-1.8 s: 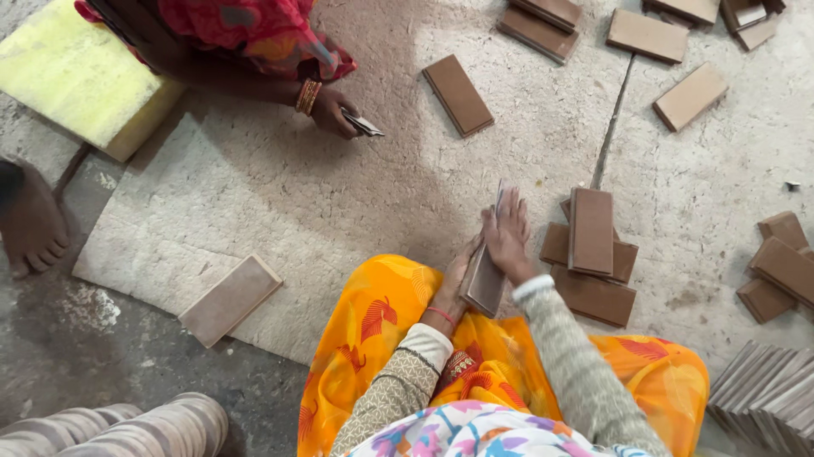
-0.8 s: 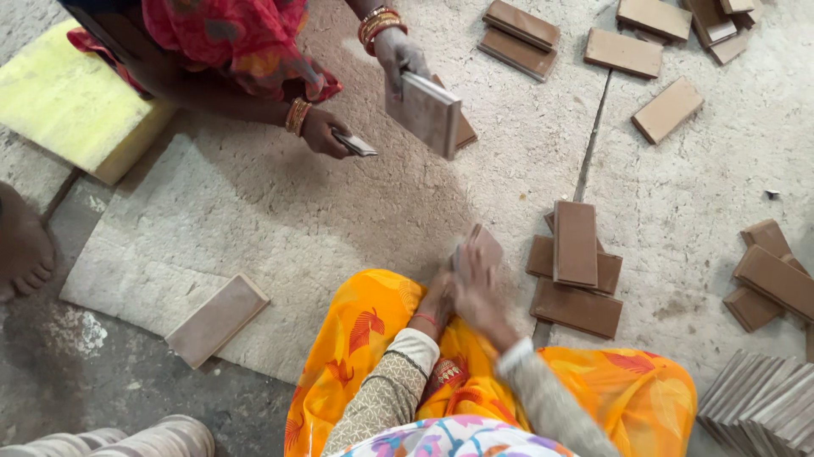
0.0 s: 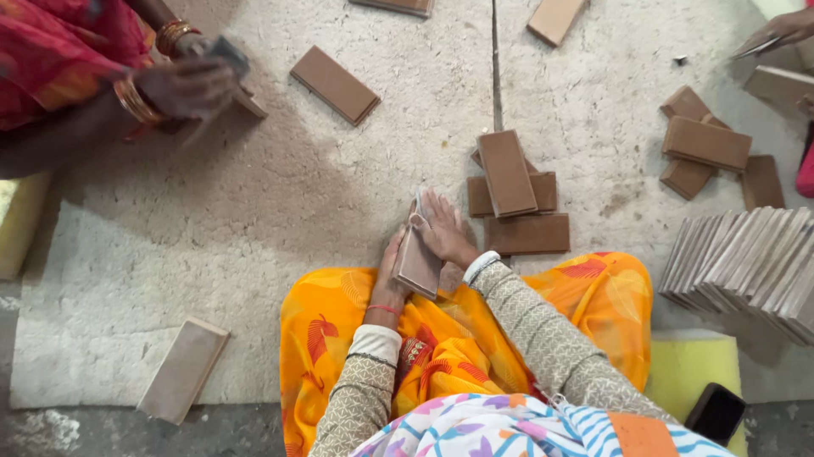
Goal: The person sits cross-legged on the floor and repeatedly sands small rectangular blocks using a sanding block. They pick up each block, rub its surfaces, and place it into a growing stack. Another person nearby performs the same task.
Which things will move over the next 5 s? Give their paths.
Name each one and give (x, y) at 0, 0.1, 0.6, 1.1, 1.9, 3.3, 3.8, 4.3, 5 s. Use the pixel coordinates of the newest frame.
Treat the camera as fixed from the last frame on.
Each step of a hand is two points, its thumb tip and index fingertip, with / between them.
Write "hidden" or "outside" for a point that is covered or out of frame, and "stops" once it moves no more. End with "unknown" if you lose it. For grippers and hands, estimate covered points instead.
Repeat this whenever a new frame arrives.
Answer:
brown rectangular block: (418, 256) (410, 263) (407, 255) (402, 254) (391, 230) (433, 236) (424, 234) (426, 218) (434, 229)
small grey sandpaper piece: (420, 203) (413, 221) (414, 198) (394, 192) (388, 241) (403, 227) (438, 191) (445, 180) (440, 203)
left hand: (401, 227)/(424, 225) (394, 231)/(414, 227) (389, 226)/(414, 223) (387, 217)/(418, 213) (349, 227)/(380, 214) (400, 252)/(408, 243) (414, 253)/(419, 228) (422, 241)/(422, 213) (430, 247)/(426, 223)
right hand: (411, 217)/(423, 189) (403, 244)/(418, 214) (401, 210)/(419, 183) (394, 211)/(399, 184) (384, 269)/(390, 229) (426, 263)/(411, 232) (443, 216)/(432, 184) (447, 194)/(435, 166) (442, 241)/(433, 205)

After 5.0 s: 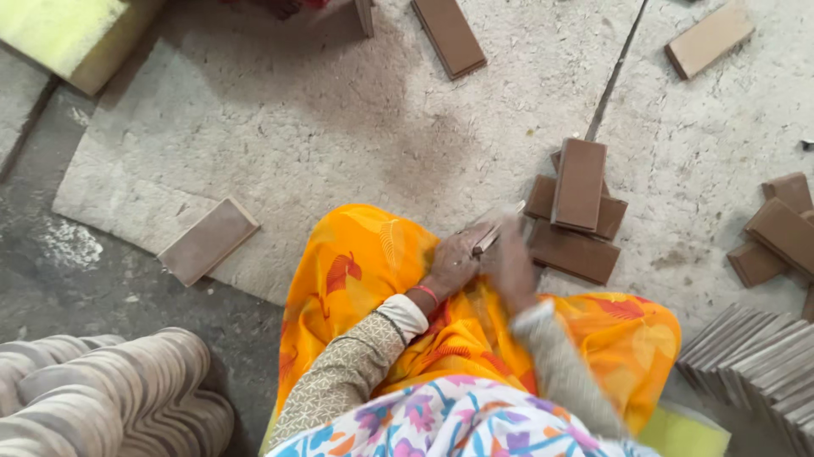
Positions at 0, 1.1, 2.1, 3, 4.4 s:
brown rectangular block: (493, 236) (489, 221) (496, 215) (488, 213) (495, 210)
small grey sandpaper piece: (511, 216) (512, 189) (499, 207) (506, 194) (490, 222)
left hand: (482, 250)/(489, 227) (478, 246)/(489, 218) (490, 241)/(493, 213) (478, 236)/(485, 203) (488, 242)/(486, 220)
right hand: (496, 250)/(505, 215) (511, 215)/(515, 177) (495, 243)/(499, 209) (508, 213)/(507, 187) (494, 266)/(491, 223)

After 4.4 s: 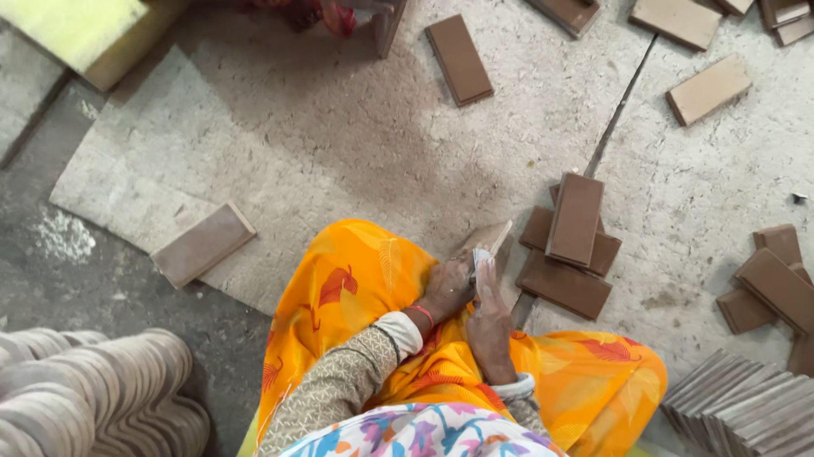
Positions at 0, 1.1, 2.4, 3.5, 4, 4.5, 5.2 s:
brown rectangular block: (490, 246) (487, 246) (482, 250) (481, 253) (476, 260) (474, 256) (482, 258)
small grey sandpaper piece: (483, 260) (479, 260) (480, 246) (510, 234) (499, 241) (489, 242) (511, 226)
left hand: (481, 278)/(480, 255) (478, 278)/(477, 249) (464, 277)/(469, 251) (485, 254)/(499, 230) (485, 259)/(494, 241) (478, 252)/(484, 244) (476, 254)/(490, 234)
right hand: (485, 305)/(484, 262) (484, 301)/(483, 261) (480, 291)/(483, 252) (482, 269)/(506, 242) (493, 270)/(505, 242) (486, 282)/(496, 248) (494, 250)/(510, 219)

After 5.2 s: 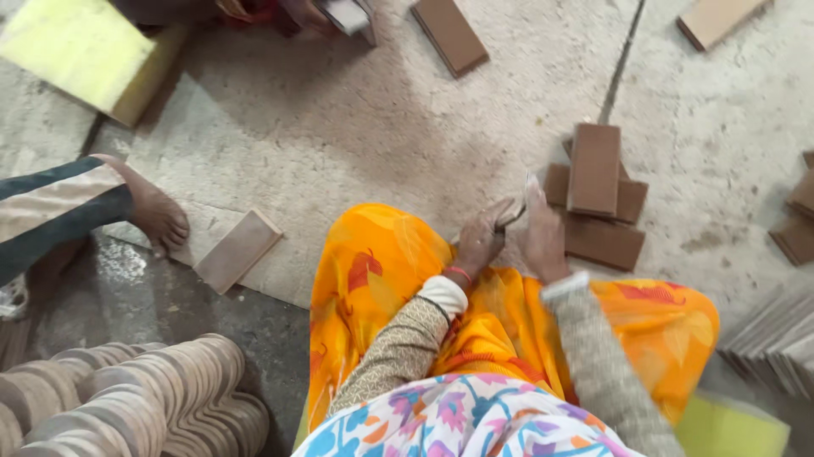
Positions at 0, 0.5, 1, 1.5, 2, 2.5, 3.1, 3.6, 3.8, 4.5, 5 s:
brown rectangular block: (506, 226) (501, 222) (504, 214) (501, 220) (505, 220) (510, 235) (503, 217) (506, 225) (518, 212) (512, 211) (511, 206)
small grey sandpaper piece: (530, 188) (524, 200) (518, 201) (516, 205) (524, 202) (539, 207) (534, 185) (532, 201) (539, 186) (498, 214) (504, 211)
left hand: (500, 224)/(511, 200) (502, 224)/(511, 195) (508, 220)/(510, 195) (505, 224)/(512, 201) (505, 226)/(517, 202) (509, 237)/(521, 212) (493, 228)/(497, 215) (505, 216)/(504, 207) (521, 216)/(523, 195) (502, 230)/(505, 211) (492, 233)/(500, 211)
right hand: (517, 215)/(528, 182) (523, 228)/(527, 188) (513, 237)/(519, 199) (509, 248)/(516, 208) (515, 241)/(525, 204) (528, 239)/(539, 202) (522, 220)/(533, 186) (529, 209)/(528, 182) (532, 213)/(535, 181) (498, 257)/(497, 218) (507, 250)/(505, 213)

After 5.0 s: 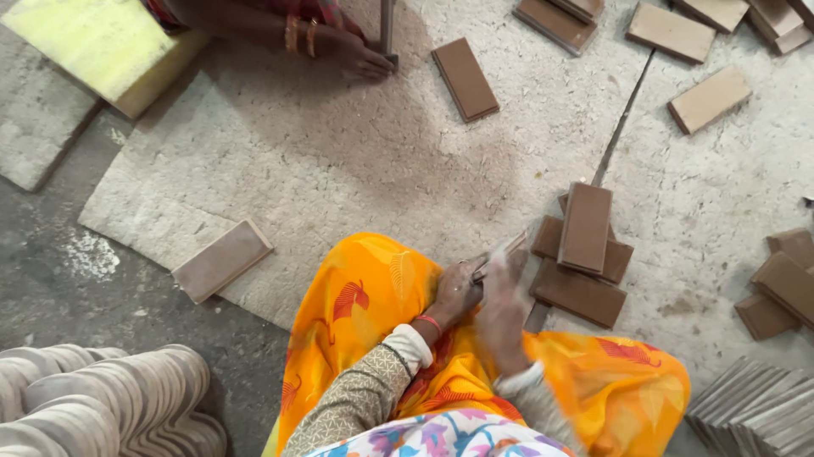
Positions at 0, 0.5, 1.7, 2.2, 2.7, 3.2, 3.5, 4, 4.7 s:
brown rectangular block: (504, 255) (499, 266) (498, 273) (493, 271) (489, 269) (491, 263) (499, 263) (502, 261) (474, 263)
small grey sandpaper piece: (497, 259) (516, 257) (489, 272) (503, 262) (518, 246) (522, 238) (482, 268) (484, 267) (503, 249)
left hand: (483, 279)/(493, 258) (492, 283)/(496, 261) (481, 292)/(489, 276) (474, 293)/(482, 270) (469, 286)/(484, 265) (468, 284)/(481, 264) (481, 281)/(481, 276) (483, 277)/(484, 267) (460, 247)/(464, 244)
right hand: (496, 297)/(499, 262) (509, 282)/(512, 260) (485, 319)/(491, 286) (498, 298)/(506, 265) (504, 272)/(513, 244) (511, 258)/(518, 235) (480, 308)/(483, 273) (484, 298)/(487, 265) (489, 270)/(508, 236)

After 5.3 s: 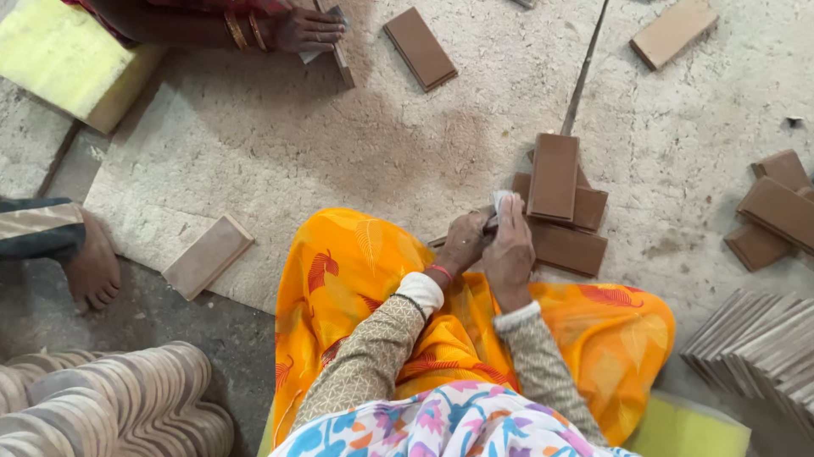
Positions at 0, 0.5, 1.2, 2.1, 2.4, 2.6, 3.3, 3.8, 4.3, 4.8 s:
brown rectangular block: (483, 231) (489, 237) (498, 221) (487, 217) (486, 217) (486, 215) (465, 214) (447, 217) (457, 215) (457, 230)
small grey sandpaper piece: (502, 202) (506, 210) (521, 189) (505, 194) (507, 185) (482, 210) (490, 185) (476, 195) (454, 212) (454, 230)
left hand: (500, 231)/(502, 210) (504, 230)/(503, 222) (499, 219)/(508, 205) (492, 206)/(498, 196) (484, 222)/(493, 202) (491, 221)/(494, 207) (464, 220)/(466, 208) (458, 221)/(459, 218) (447, 218)/(457, 211) (461, 223)/(467, 224)
right hand: (500, 235)/(508, 200) (508, 237)/(515, 198) (512, 220)/(520, 190) (500, 214)/(498, 197) (504, 226)/(508, 187) (496, 230)/(494, 192) (483, 219)/(490, 191) (474, 217)/(480, 189) (456, 240)/(463, 206) (460, 254)/(465, 221)

